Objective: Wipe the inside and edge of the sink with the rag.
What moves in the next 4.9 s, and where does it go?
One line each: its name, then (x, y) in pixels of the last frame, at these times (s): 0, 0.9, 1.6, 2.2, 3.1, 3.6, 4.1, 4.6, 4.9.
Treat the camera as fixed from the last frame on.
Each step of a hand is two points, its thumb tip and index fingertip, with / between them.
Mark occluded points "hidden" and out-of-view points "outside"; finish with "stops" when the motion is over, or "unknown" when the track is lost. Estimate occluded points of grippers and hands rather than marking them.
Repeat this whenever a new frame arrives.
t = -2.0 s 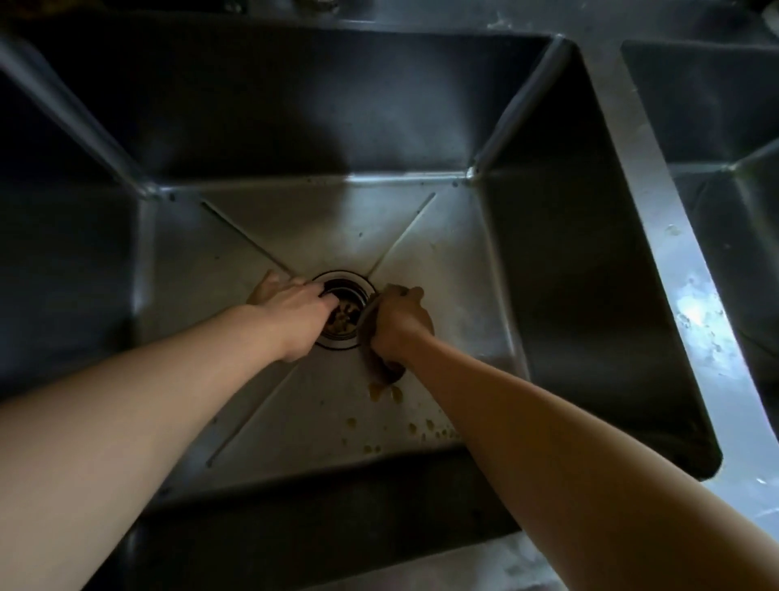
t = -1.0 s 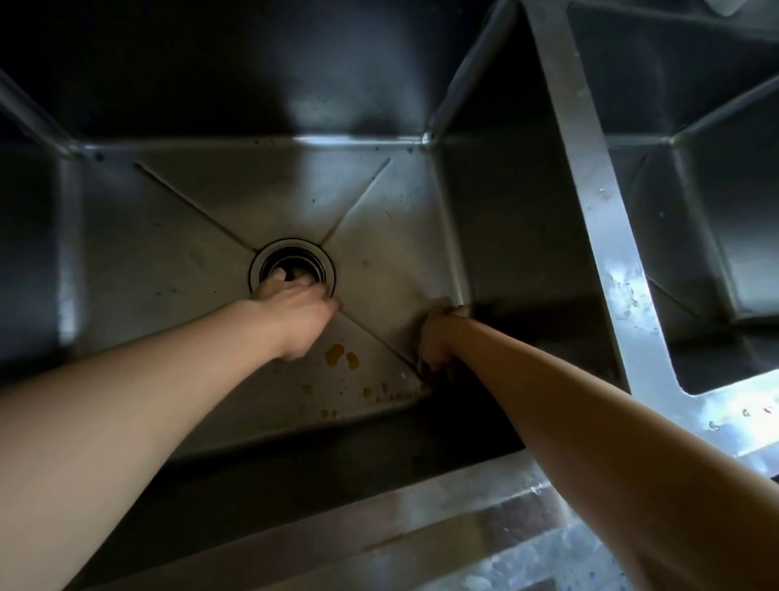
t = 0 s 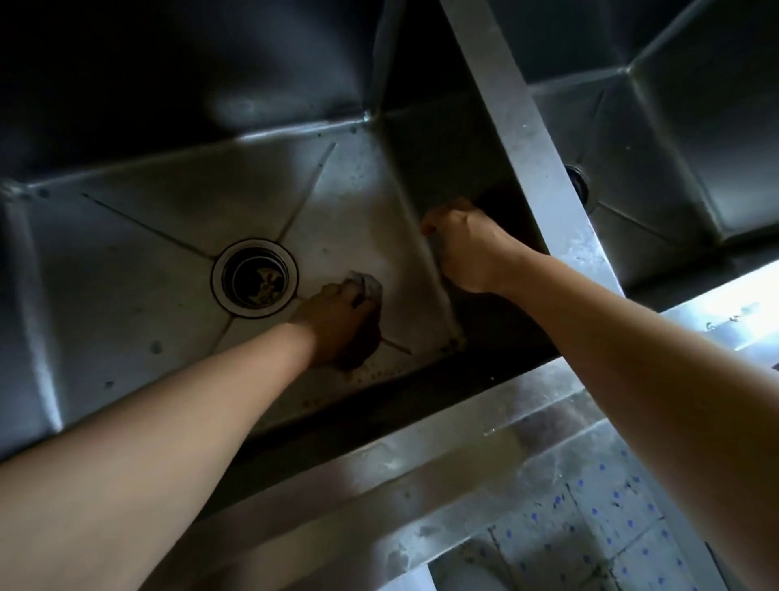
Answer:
brown cleaning rag: (355, 322) (414, 336) (385, 335) (355, 334) (358, 323) (330, 331) (381, 320) (337, 362) (363, 372)
left hand: (371, 337)/(379, 288) (427, 345)/(434, 343) (414, 338)/(427, 314) (373, 329)/(383, 313) (362, 332)/(390, 315) (327, 345)/(350, 333) (383, 322)/(402, 312) (330, 371)/(354, 365) (365, 385)/(380, 379)
right hand: (440, 249)/(425, 234) (454, 267)/(437, 215) (440, 265)/(412, 228) (440, 278)/(420, 244) (415, 303)/(402, 229) (399, 314)/(398, 237) (395, 287)/(390, 218) (404, 295)/(388, 234) (401, 299)/(384, 240)

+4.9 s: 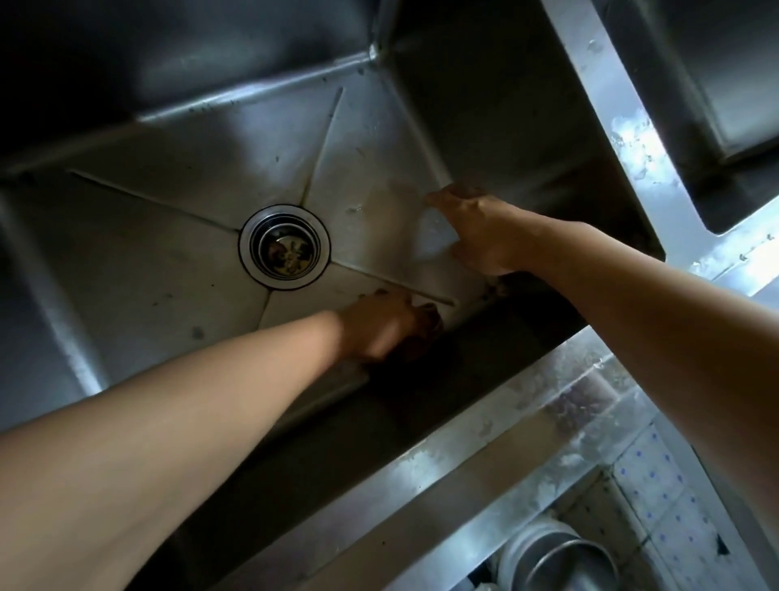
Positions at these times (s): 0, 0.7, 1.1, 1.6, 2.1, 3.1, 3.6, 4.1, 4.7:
brown cleaning rag: (411, 329) (313, 285) (346, 374) (308, 302) (275, 321) (381, 200) (334, 189) (340, 195) (208, 201)
left hand: (417, 341)/(429, 333) (313, 277)/(323, 270) (344, 371)/(358, 370) (291, 310)/(325, 292) (272, 324)/(294, 304) (398, 199)/(395, 188) (343, 175)/(343, 164) (351, 175)/(352, 170) (175, 177)/(184, 168)
right hand: (454, 249)/(425, 188) (416, 248)/(380, 182) (414, 265)/(371, 200) (395, 240)/(352, 187) (390, 236)/(348, 175) (431, 171)/(404, 128) (439, 173)/(407, 120) (423, 186)/(392, 130) (370, 199)/(321, 150)

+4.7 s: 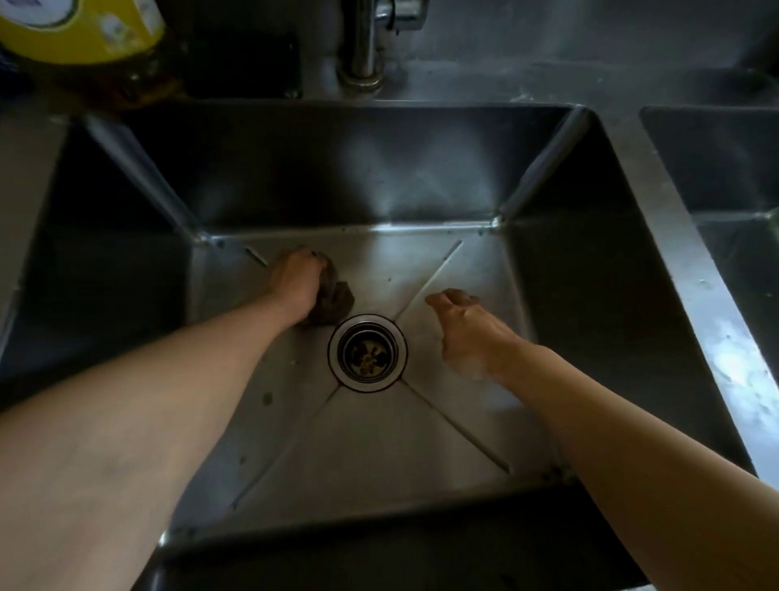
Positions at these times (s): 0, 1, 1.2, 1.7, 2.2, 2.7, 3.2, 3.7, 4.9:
brown cleaning rag: (325, 296) (247, 349) (282, 359) (315, 366) (236, 443) (332, 387) (305, 377) (253, 460) (372, 313)
left hand: (312, 273)/(320, 268) (232, 339)/(246, 320) (269, 358)/(283, 332) (296, 344)/(317, 334) (235, 431)/(240, 404) (324, 372)/(333, 348) (309, 347)/(316, 341) (257, 433)/(275, 427) (360, 307)/(349, 261)
right hand: (453, 341)/(427, 289) (401, 359)/(385, 312) (398, 358)/(382, 321) (402, 359)/(386, 322) (369, 362)/(360, 322) (389, 359)/(378, 323) (399, 362)/(384, 326) (376, 373)/(361, 331) (392, 340)/(393, 283)

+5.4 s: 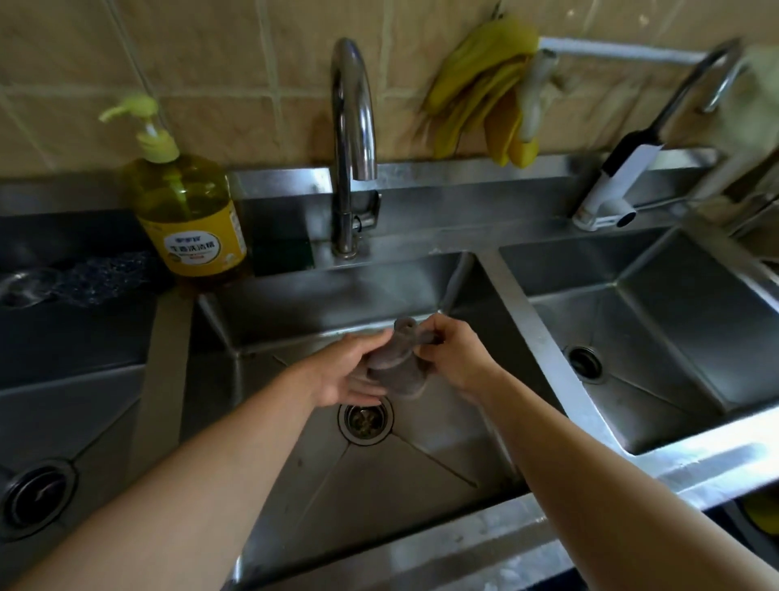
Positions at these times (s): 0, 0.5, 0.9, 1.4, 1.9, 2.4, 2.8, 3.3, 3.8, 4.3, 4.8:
brown cleaning rag: (400, 357) (403, 349) (422, 354) (396, 355) (390, 338) (404, 336) (412, 334) (409, 339) (396, 333) (405, 337) (414, 339)
left hand: (396, 337)/(394, 350) (398, 334)/(405, 331) (408, 341)/(417, 332) (384, 343)/(391, 329) (380, 337)/(377, 321) (386, 333)/(390, 325) (392, 338)/(408, 312) (405, 349)/(401, 327) (375, 334)/(385, 336) (389, 333)/(392, 327) (417, 347)/(414, 322)
right hand: (419, 351)/(411, 341) (417, 373)/(408, 309) (432, 355)/(418, 344) (413, 362)/(410, 340) (408, 356)/(395, 321) (417, 332)/(416, 322) (417, 320)/(415, 331) (412, 322)/(412, 327) (409, 339)/(390, 298) (416, 318)/(403, 315) (417, 328)/(409, 319)

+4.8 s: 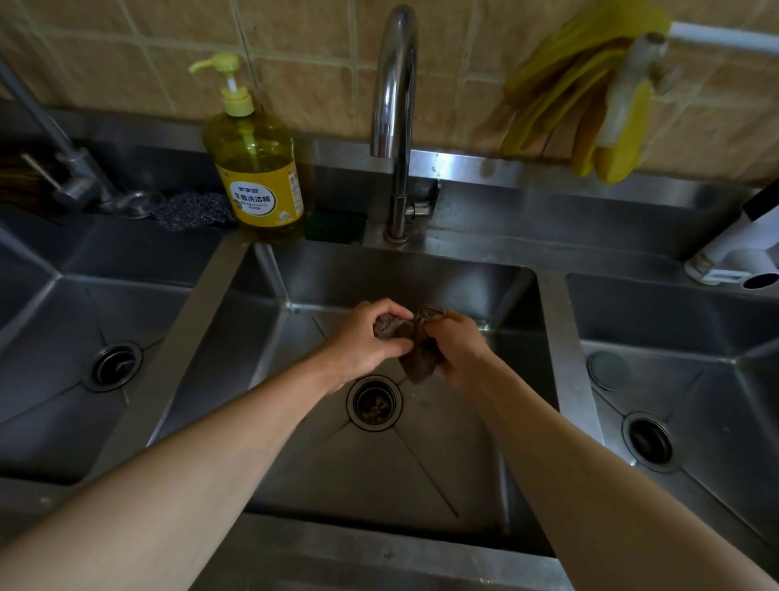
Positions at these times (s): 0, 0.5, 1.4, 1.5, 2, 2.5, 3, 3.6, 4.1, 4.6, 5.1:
brown cleaning rag: (413, 339) (395, 333) (402, 325) (403, 325) (408, 326) (406, 332) (405, 345) (384, 350) (451, 353) (656, 417) outside
left hand: (410, 347)/(415, 321) (391, 333)/(388, 319) (391, 332)/(393, 306) (394, 329)/(393, 307) (388, 332)/(397, 317) (375, 343)/(393, 325) (376, 355)/(392, 337) (361, 338)/(363, 332) (426, 295)/(425, 314) (634, 360)/(638, 369) outside
right hand: (423, 329)/(416, 317) (410, 350)/(394, 305) (423, 314)/(409, 314) (419, 314)/(410, 317) (419, 312)/(407, 319) (407, 320)/(400, 329) (406, 334)/(402, 341) (421, 346)/(400, 330) (454, 348)/(460, 324) (694, 432)/(729, 399) outside

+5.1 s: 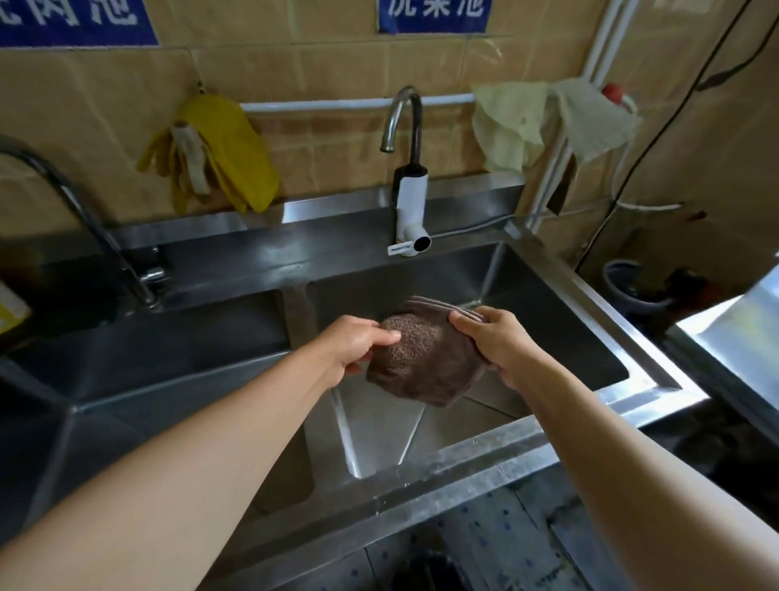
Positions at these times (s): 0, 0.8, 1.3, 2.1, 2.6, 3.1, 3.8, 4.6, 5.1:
brown cleaning rag: (426, 353) (423, 338) (448, 353) (430, 368) (368, 339) (362, 372) (346, 356) (362, 402) (366, 430)
left hand: (401, 339)/(397, 338) (408, 334)/(401, 326) (421, 347)/(413, 337) (386, 375)/(371, 367) (365, 371)/(347, 365) (358, 378)/(342, 372) (354, 386)/(337, 379) (363, 425)/(351, 414) (372, 438)/(360, 433)
right hand: (445, 314)/(446, 324) (443, 328)/(435, 321) (443, 344)/(434, 339) (433, 352)/(411, 345) (373, 337)/(359, 319) (374, 380)/(353, 377) (351, 358)/(333, 355) (367, 408)/(345, 411) (373, 438)/(356, 446)

